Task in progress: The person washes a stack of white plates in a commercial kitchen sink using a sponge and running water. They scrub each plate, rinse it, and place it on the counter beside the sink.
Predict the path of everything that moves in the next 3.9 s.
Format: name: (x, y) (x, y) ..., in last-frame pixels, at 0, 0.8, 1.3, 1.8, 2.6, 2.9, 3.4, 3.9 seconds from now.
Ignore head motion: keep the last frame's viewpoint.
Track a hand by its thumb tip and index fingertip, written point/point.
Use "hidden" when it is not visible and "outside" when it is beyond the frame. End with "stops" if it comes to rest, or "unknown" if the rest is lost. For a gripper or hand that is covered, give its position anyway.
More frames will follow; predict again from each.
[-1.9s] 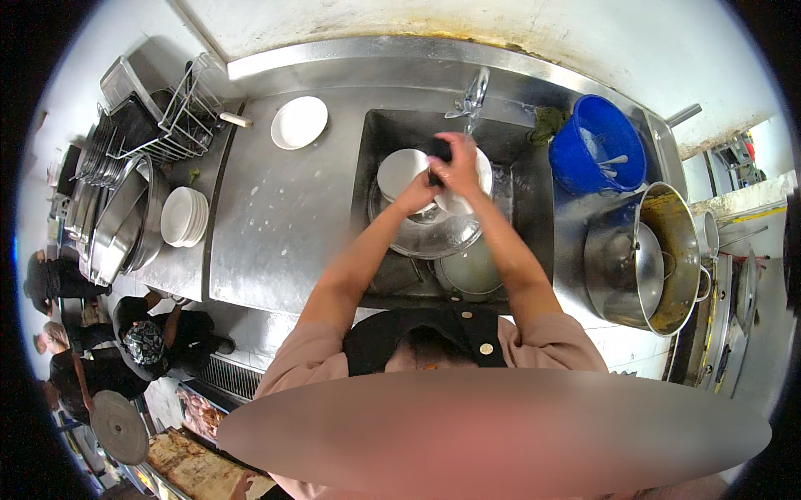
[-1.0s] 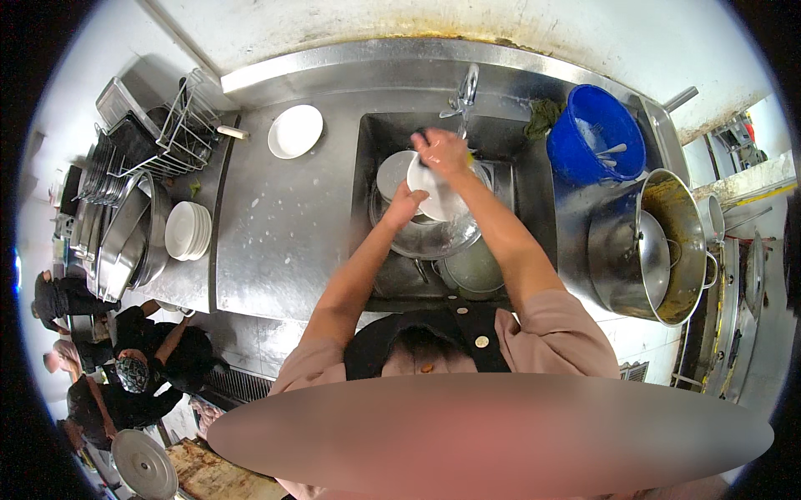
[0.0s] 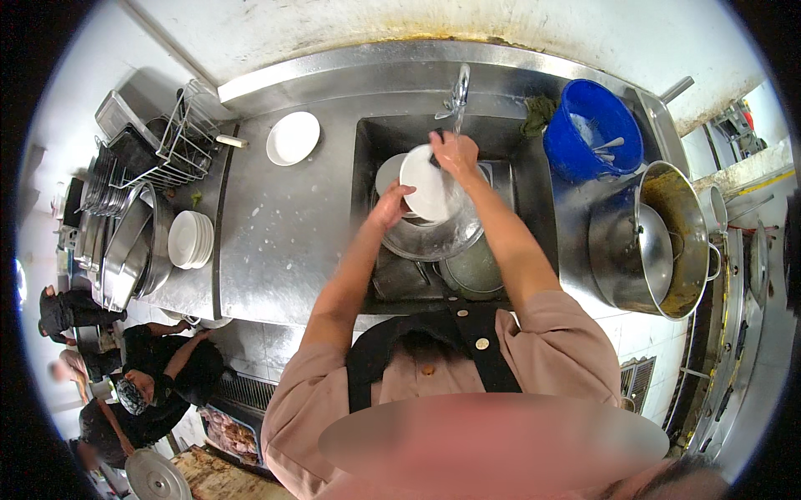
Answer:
small white plate: (432, 184) (427, 187) (431, 189) (429, 189) (432, 194) (430, 193) (397, 169) (418, 154)
dark scouring sponge: (437, 150) (407, 138) (410, 147) (439, 133) (425, 149) (429, 148) (425, 164) (431, 198)
left hand: (419, 194)/(421, 178) (419, 199)/(420, 182) (421, 203)/(418, 182) (421, 205)/(417, 184) (417, 208)/(421, 190) (418, 208)/(419, 190) (368, 173)/(386, 168) (398, 152)/(392, 160)
right hand: (425, 141)/(438, 146) (400, 139)/(413, 143) (413, 135)/(426, 143) (425, 130)/(435, 139) (408, 145)/(420, 153) (418, 137)/(431, 147) (417, 172)/(425, 149) (435, 167)/(417, 169)

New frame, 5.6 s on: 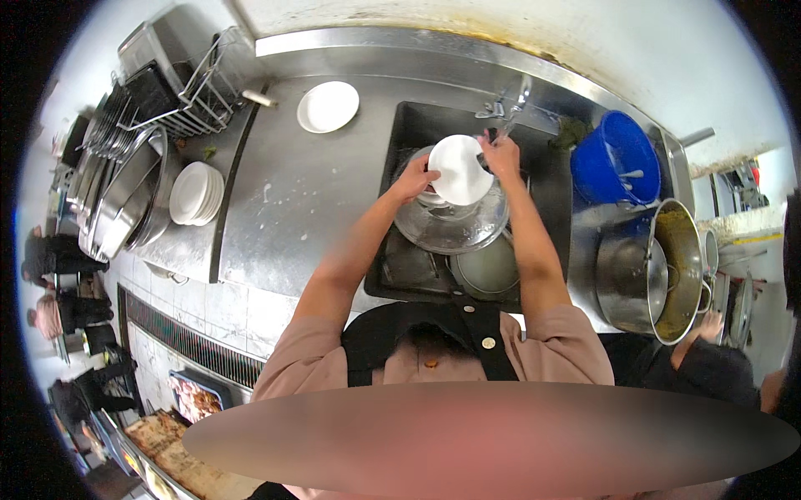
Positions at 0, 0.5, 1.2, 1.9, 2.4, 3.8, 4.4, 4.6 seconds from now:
small white plate: (459, 170) (455, 159) (462, 177) (452, 158) (466, 186) (186, 191) stops
bluish-white saucer: (446, 162) (446, 162) (446, 162) (446, 162) (446, 162) (434, 175) (472, 181) (483, 185)
dark scouring sponge: (487, 155) (481, 171) (466, 166) (475, 176) (478, 188) (469, 160) (468, 154) (453, 160)
left hand: (443, 174)/(445, 160) (441, 166)/(438, 153) (457, 183)/(461, 171) (451, 163)/(447, 154) (462, 162)/(467, 168) (218, 194)/(203, 202) (455, 186)/(460, 174) (458, 187)/(459, 172)
right hand: (472, 147)/(485, 139) (476, 151)/(478, 155) (458, 167)/(471, 147) (478, 142)/(482, 155) (469, 184)/(475, 172) (462, 165)/(469, 152) (461, 159)/(474, 136) (450, 157)/(457, 142)

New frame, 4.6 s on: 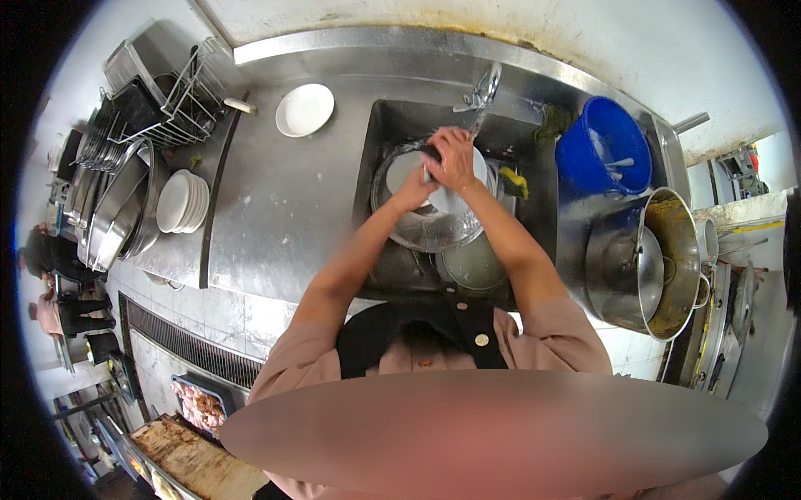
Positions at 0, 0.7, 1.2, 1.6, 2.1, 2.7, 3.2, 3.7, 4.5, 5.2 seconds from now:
bluish-white saucer: (456, 181) (446, 182) (443, 177) (440, 178) (450, 177) (474, 150) (462, 156) (459, 169) (446, 171) (454, 176)
dark scouring sponge: (431, 156) (454, 135) (458, 156) (446, 141) (467, 154) hidden hidden (454, 144) (433, 179) (472, 170)
left hand: (437, 184)/(438, 169) (422, 175)/(427, 177) (445, 181)/(448, 172) (439, 185)/(440, 175) (451, 178)/(453, 170) (458, 134)/(465, 134) (434, 141)/(445, 142) (437, 150)/(444, 149) (422, 148)/(436, 157) (434, 161)/(437, 164)
right hand: (426, 154)/(434, 138) (469, 134)/(447, 126) (446, 137)/(453, 148) (429, 136)/(442, 148) (463, 134)/(460, 146) (588, 134)/(598, 136) (591, 136)/(599, 131) (464, 124)/(472, 112) (440, 155)/(444, 133) (466, 152)/(478, 152)

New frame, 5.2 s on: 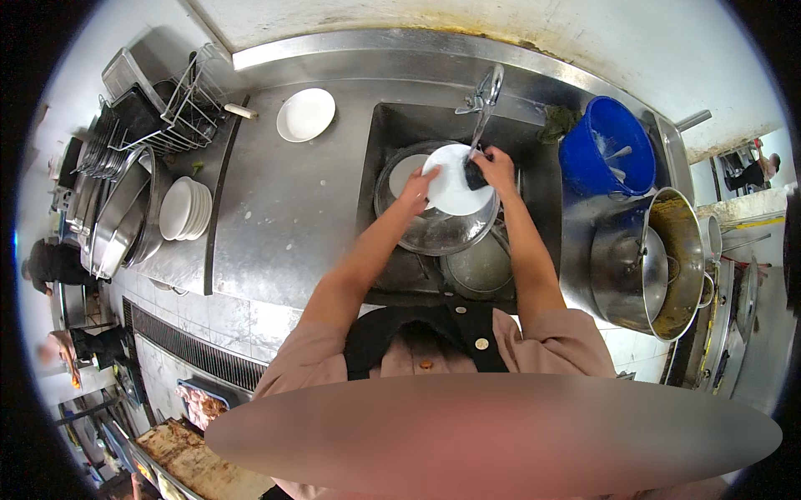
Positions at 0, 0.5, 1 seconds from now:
bluish-white saucer: (457, 179) (435, 141) (188, 200)
dark scouring sponge: (476, 172) (458, 196) (470, 190)
left hand: (437, 165)/(440, 167) (423, 134)/(431, 125) (177, 218)/(167, 223)
right hand: (469, 155)/(481, 154) (442, 171)/(460, 162) (458, 163)/(465, 157)

